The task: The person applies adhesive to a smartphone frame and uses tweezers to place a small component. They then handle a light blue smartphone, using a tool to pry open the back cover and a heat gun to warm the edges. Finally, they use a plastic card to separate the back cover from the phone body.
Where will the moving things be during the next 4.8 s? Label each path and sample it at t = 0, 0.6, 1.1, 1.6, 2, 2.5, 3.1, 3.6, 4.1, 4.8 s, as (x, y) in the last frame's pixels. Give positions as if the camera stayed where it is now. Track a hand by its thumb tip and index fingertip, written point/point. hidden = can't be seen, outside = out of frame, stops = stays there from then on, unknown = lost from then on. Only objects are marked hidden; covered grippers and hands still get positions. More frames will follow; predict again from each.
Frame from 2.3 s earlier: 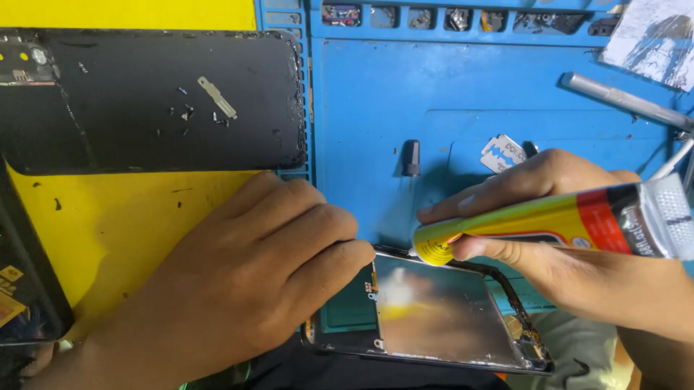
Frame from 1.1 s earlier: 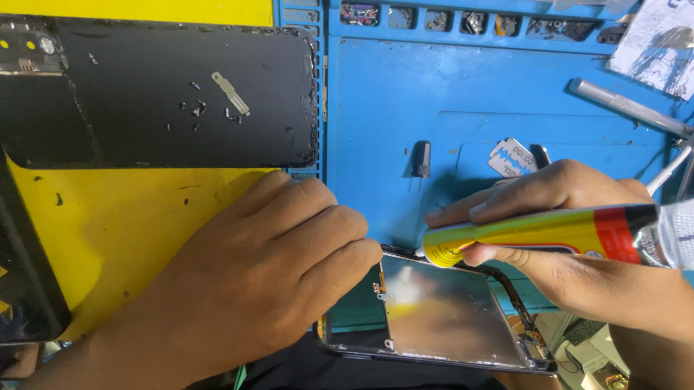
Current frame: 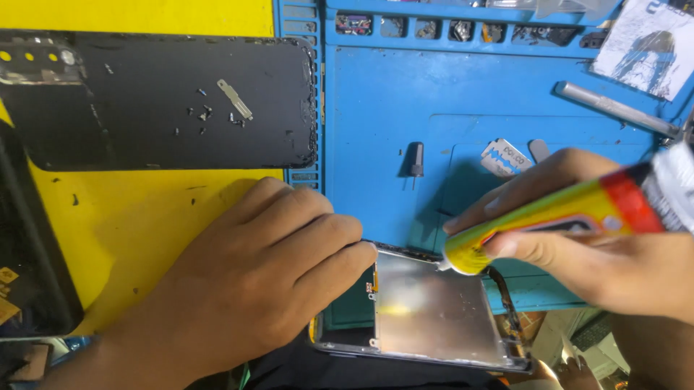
smartphone frame with metal plate: (421, 305) (414, 292) (419, 298) stops
yellow T-7000 glue tube: (580, 214) outside outside hidden (453, 250) (446, 242) (442, 246) (433, 246) (536, 119) (466, 13)
black glue cap: (414, 159) (414, 159) (423, 152) (432, 144) outside (643, 241) (551, 255) (594, 193) (638, 128) (536, 105)
metal tweezers: (540, 151) (540, 151) (540, 151) (540, 151) (540, 151) (540, 151) (540, 151) (540, 151) (540, 151) (569, 195)
left hand: (351, 241)/(351, 257) (353, 347)/(365, 287) unknown
right hand: (497, 250)/(495, 207) outside unknown

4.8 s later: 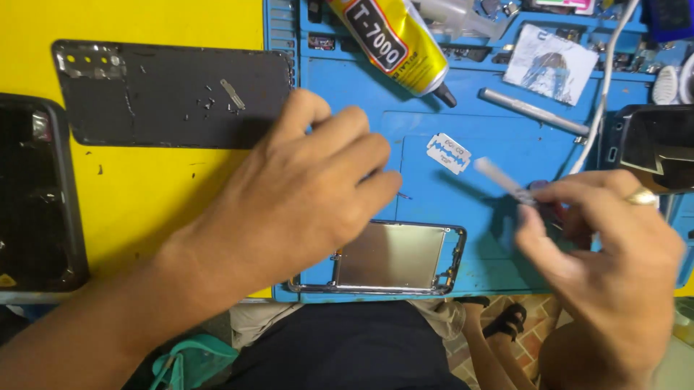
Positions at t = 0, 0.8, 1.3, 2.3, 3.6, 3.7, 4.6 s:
metal tweezers: (518, 193) (613, 216) (656, 242) (515, 270) (525, 190) (522, 191) (479, 214)
red precision screwdriver: (551, 229) (551, 229) (551, 229) (499, 258) (602, 54) (602, 54) hidden
tiny thin phone component: (403, 196) (425, 210) (442, 222) (386, 213) (403, 213) (403, 214) (375, 222)
left hand: (370, 158)/(358, 193) (434, 201)/(432, 202) (421, 230)/(419, 236) (374, 215)/(368, 219) (373, 210)/(375, 218) (371, 212)/(374, 220) (342, 234)/(344, 230)
right hand: (522, 204)/(536, 193) (590, 220)/(567, 216) outside/(625, 218) (514, 276)/(509, 251) (463, 207)/(495, 188) (464, 205)/(482, 193) (445, 224)/(467, 207)

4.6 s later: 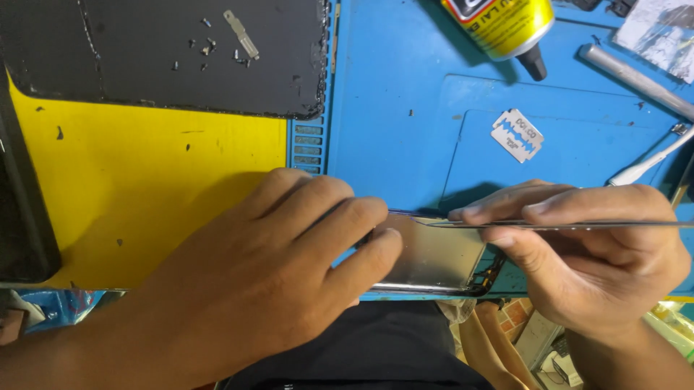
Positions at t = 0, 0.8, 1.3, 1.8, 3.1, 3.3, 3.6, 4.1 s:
smartphone frame with metal plate: (403, 255) (413, 266) (416, 265) (422, 267) (428, 264) stops
metal tweezers: (553, 225) (534, 195) (532, 192) (532, 194) (547, 216) stops
tiny thin phone component: (401, 213) (411, 213) (422, 213) (431, 216) stops
left hand: (373, 242)/(375, 236) (372, 302)/(360, 247) (368, 298)/(355, 244) (375, 296)/(366, 245) (389, 285)/(386, 240) (391, 282)/(387, 238) (394, 283)/(393, 238) (396, 278)/(396, 236)
right hand: (499, 231)/(535, 214) (484, 206)/(521, 181) (484, 203)/(520, 178) (482, 206)/(519, 178) (512, 231)/(552, 210) (505, 231)/(548, 209) (501, 231)/(544, 209) (502, 226)/(543, 204)

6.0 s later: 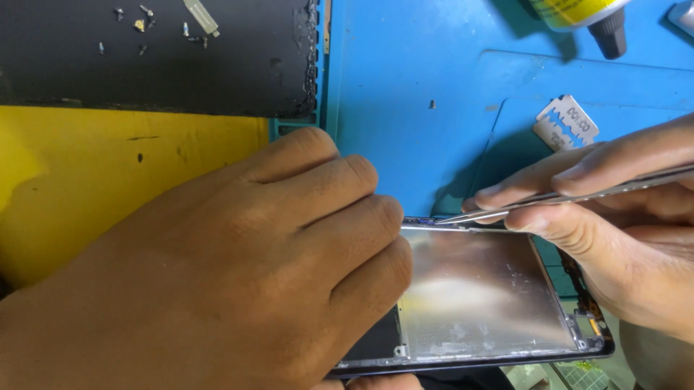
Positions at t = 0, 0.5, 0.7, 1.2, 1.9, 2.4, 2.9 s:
smartphone frame with metal plate: (445, 295) (443, 295) (442, 296) (415, 281) (416, 292) stops
metal tweezers: hidden hidden hidden (588, 226) (575, 273) (564, 272) (565, 275)
left hand: (384, 267)/(389, 225) (383, 267)/(392, 231) (384, 265)/(393, 229) (380, 270)/(392, 237) (384, 351)/(383, 233) (389, 352)/(376, 239) (395, 345)/(380, 236)

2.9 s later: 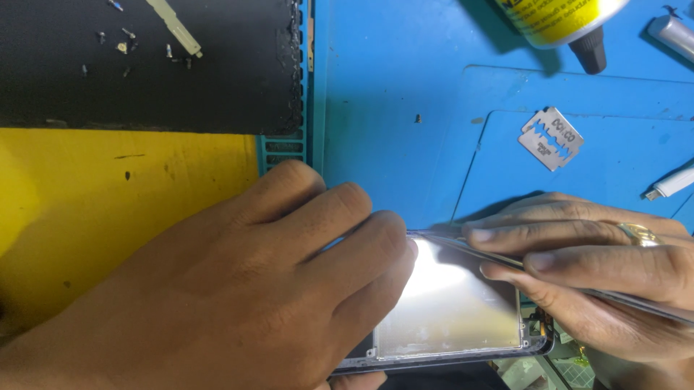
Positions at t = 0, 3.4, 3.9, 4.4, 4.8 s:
smartphone frame with metal plate: (419, 300) (431, 308) (431, 307) (425, 308) (401, 277)
metal tweezers: (564, 282) hidden hidden (582, 229) (660, 242)
left hand: (393, 357)/(377, 246) (376, 361)/(340, 266) (373, 359)/(333, 268) (372, 367)/(329, 278) (354, 336)/(376, 268)

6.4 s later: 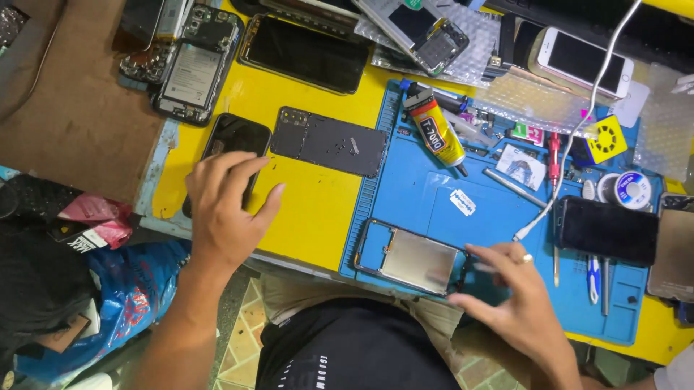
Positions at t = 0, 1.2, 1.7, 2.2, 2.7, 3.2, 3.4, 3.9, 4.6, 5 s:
smartphone frame with metal plate: (412, 260) (408, 208) (334, 141) (333, 128) (326, 124) (345, 130) (329, 124) stops
metal tweezers: (488, 269) (413, 202) (322, 114) (321, 98) (321, 95) (397, 115) (472, 136) (621, 194) (633, 224) (633, 224)
black smartphone in dark case: (233, 152) (233, 152) (215, 164) (208, 158) (202, 155) (255, 160) (274, 163) stops
light blue smartphone with black screen: (607, 231) (607, 231) (607, 231) (607, 231) (607, 231) (607, 231) (607, 231) (607, 231) (641, 240) (655, 203)
left hand: (281, 185)/(268, 161) (257, 190)/(212, 157) (234, 188)/(171, 144) (230, 190)/(171, 143) (230, 189)/(172, 144) (266, 192)/(241, 171) (306, 224)/(303, 223) (316, 224)/(297, 239) (604, 262)/(647, 219) (664, 234)/(628, 176)
right hand: (455, 299)/(464, 246) (427, 255)/(440, 184) (359, 170)/(359, 105) (352, 156)/(353, 94) (348, 150)/(350, 94) (399, 149)/(398, 118) (444, 186)/(450, 159) (559, 229)/(567, 218) (563, 280)/(566, 284) (543, 264)/(546, 260)

